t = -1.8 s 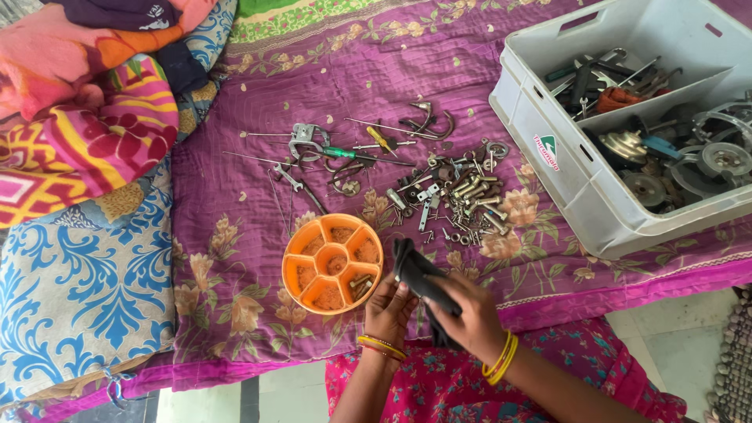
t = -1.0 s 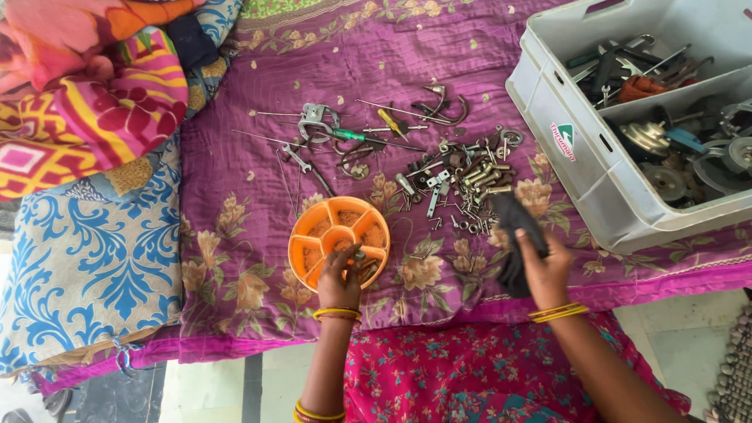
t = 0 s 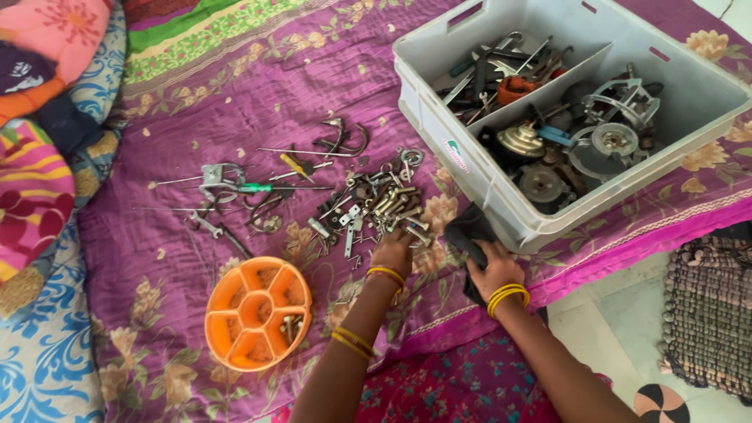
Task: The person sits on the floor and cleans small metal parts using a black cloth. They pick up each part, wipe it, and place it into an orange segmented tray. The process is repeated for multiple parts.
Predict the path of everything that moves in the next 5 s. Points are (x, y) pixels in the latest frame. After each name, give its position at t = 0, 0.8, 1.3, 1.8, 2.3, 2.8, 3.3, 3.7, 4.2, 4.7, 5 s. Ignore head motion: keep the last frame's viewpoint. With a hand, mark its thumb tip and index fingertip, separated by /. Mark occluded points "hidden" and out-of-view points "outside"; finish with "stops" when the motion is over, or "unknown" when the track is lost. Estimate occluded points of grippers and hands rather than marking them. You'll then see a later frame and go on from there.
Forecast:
black cloth: (470, 244) (481, 250) (383, 302) (340, 300) (370, 321) (353, 325) (349, 324) (423, 280) (458, 260) (453, 260) (452, 262)
metal bolt: (418, 234) (388, 281) (353, 316) (348, 316) (344, 316) (335, 319) (325, 321) (278, 302) (300, 291) hidden hidden
left hand: (410, 251)/(415, 239) (397, 289)/(391, 275) (370, 314)/(365, 305) (359, 305)/(358, 297) (340, 309)/(346, 303) (346, 316)/(348, 301) (338, 317)/(340, 300) (289, 303)/(292, 293) (300, 296)/(300, 288) (294, 281)/(293, 281) (290, 281)/(288, 275)
right hand: (469, 258)/(475, 241) (479, 251)/(490, 241) (375, 288)/(373, 274) (368, 324)/(357, 300) (367, 311)/(362, 292) (365, 325)/(356, 304) (365, 336)/(355, 313) (421, 273)/(424, 261) (459, 257)/(468, 248) (455, 263)/(460, 251) (454, 265)/(458, 253)

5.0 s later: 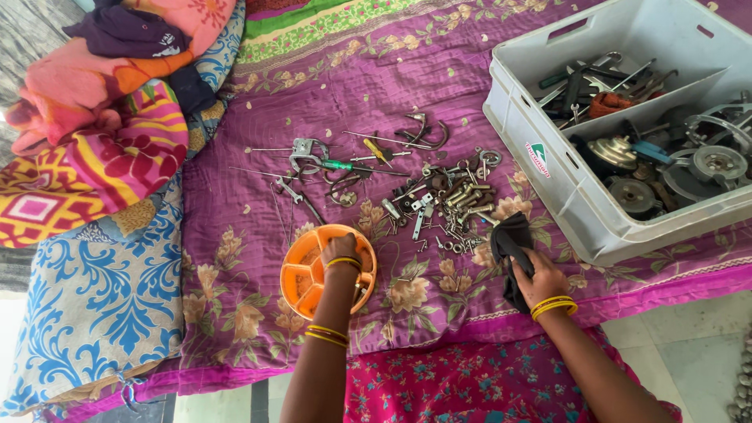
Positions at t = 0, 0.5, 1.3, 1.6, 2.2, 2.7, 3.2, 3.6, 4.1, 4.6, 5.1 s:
left hand: (352, 250)/(350, 244) (366, 261)/(355, 256) (358, 247)/(359, 240) (360, 250)/(358, 242) (359, 246)/(347, 236) (352, 289)/(348, 286) (359, 285)/(350, 287) (357, 286)/(351, 286) (360, 281)/(356, 278) (324, 263)/(324, 258) (354, 286)/(350, 283)

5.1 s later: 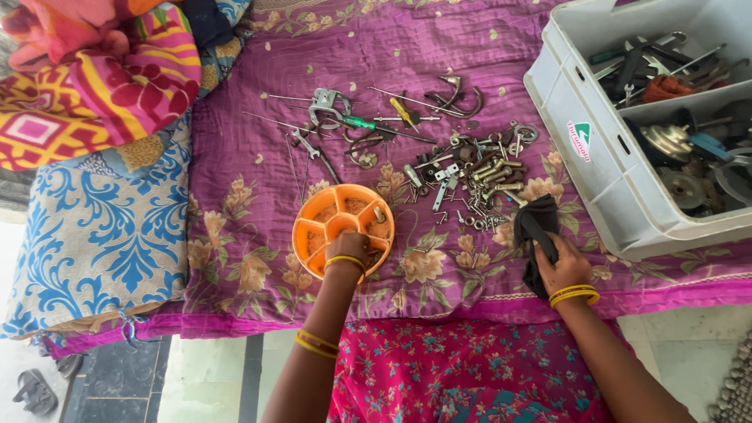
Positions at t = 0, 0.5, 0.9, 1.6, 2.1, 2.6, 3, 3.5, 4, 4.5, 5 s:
metal bolt: (350, 236) (349, 242) (349, 247) hidden hidden hidden (356, 248) (364, 250) (369, 253) hidden hidden
left hand: (367, 253)/(364, 250) (376, 251)/(365, 249) (352, 229)/(351, 234) (368, 255)/(364, 252) (362, 263)/(352, 243) (369, 251)/(351, 242) (352, 233)/(353, 242) (371, 255)/(372, 247) (373, 256)/(375, 249) (377, 253)/(377, 247) (372, 252)/(371, 245)

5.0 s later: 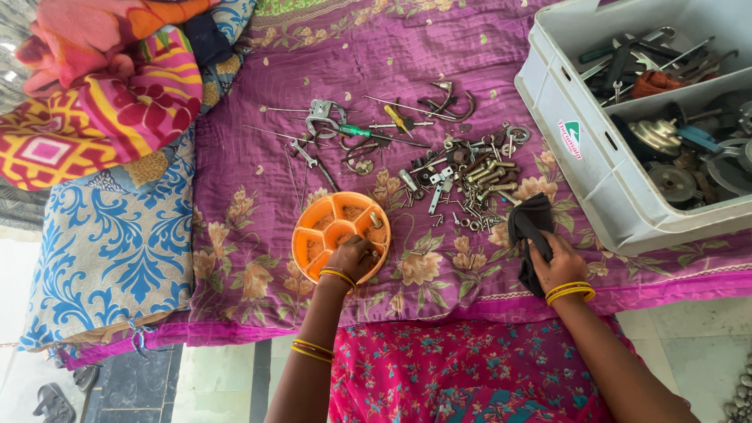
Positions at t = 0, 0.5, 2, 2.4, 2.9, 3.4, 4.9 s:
black cloth: (530, 239) (530, 238) (532, 239) (532, 239) (536, 246) (528, 235) (457, 257)
left hand: (372, 256)/(371, 249) (362, 248)/(365, 239) (353, 262)/(354, 257) (358, 263)/(353, 257) (355, 244)/(356, 236) (465, 217)/(464, 215) (455, 287)/(456, 272)
right hand: (531, 241)/(538, 231) (532, 241)/(538, 232) (532, 242)/(539, 231) (532, 241)/(538, 232) (543, 242)/(553, 234) (525, 250)/(532, 239) (475, 253)/(487, 247)

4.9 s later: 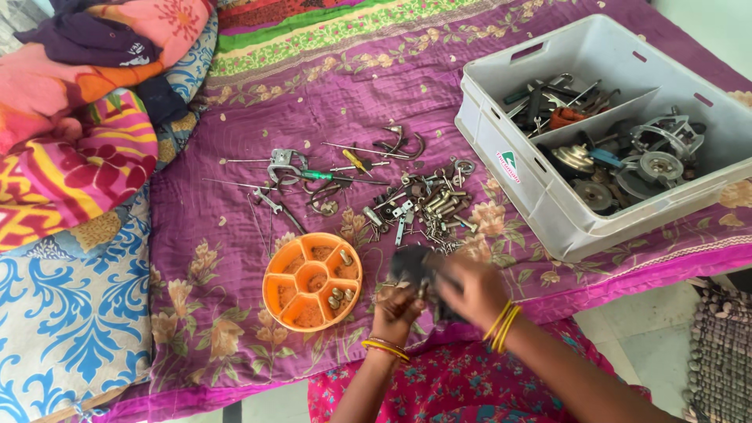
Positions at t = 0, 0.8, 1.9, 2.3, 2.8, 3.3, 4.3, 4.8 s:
black cloth: (418, 273) (463, 251) (467, 257) (465, 257) (501, 252) (504, 239) (437, 263) (453, 256)
metal bolt: (403, 288) (363, 258) (332, 256) stops
metal bolt: (465, 223) (465, 223) (465, 223) (465, 223) (465, 223) (456, 217) (444, 248) (436, 268)
left hand: (421, 305)/(420, 290) (362, 278)/(361, 265) (324, 257)/(327, 248) (325, 255)/(324, 250) (350, 247)/(348, 242) (447, 237)/(454, 231) (429, 268)/(431, 266) (435, 276)/(437, 267)
right hand: (434, 267)/(444, 260) (464, 257)/(469, 244) (470, 266)/(474, 256) (470, 267)/(473, 256) (505, 253)/(510, 249) (507, 250)/(514, 238) (446, 266)/(449, 256) (453, 247)/(454, 244)

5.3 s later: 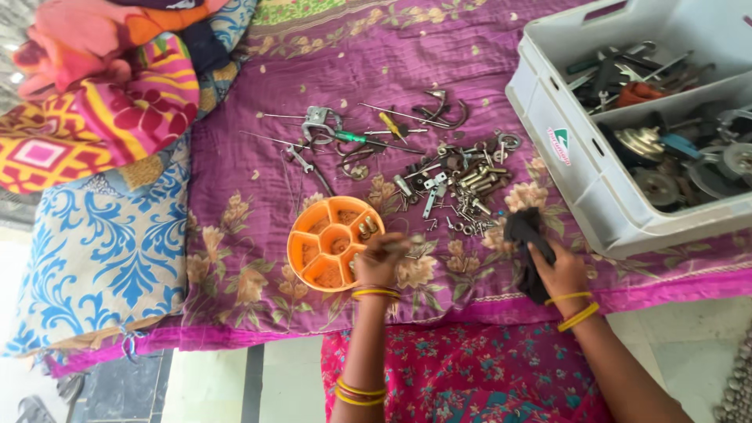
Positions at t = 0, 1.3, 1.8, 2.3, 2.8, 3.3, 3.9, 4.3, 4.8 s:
black cloth: (529, 247) (514, 248) (513, 248) (515, 248) (523, 243) (518, 239) (467, 252) (456, 247) (525, 248)
metal bolt: (405, 243) (366, 231) (366, 229) (363, 233) stops
metal bolt: hidden hidden hidden hidden hidden (470, 198) (427, 217) (393, 231) (346, 250)
left hand: (405, 246)/(400, 236) (365, 234)/(366, 228) (364, 230)/(365, 225) (369, 225)/(371, 219) (446, 217)/(446, 209) (474, 214)/(481, 208) (460, 257)/(462, 246) (446, 255)/(446, 244) (344, 252)/(341, 243)
right hand: (528, 244)/(538, 237) (518, 256)/(522, 247) (518, 255)/(522, 247) (523, 254)/(528, 246) (521, 259)/(528, 247) (518, 257)/(524, 245) (479, 266)/(483, 251) (471, 267)/(476, 253) (527, 245)/(536, 241)

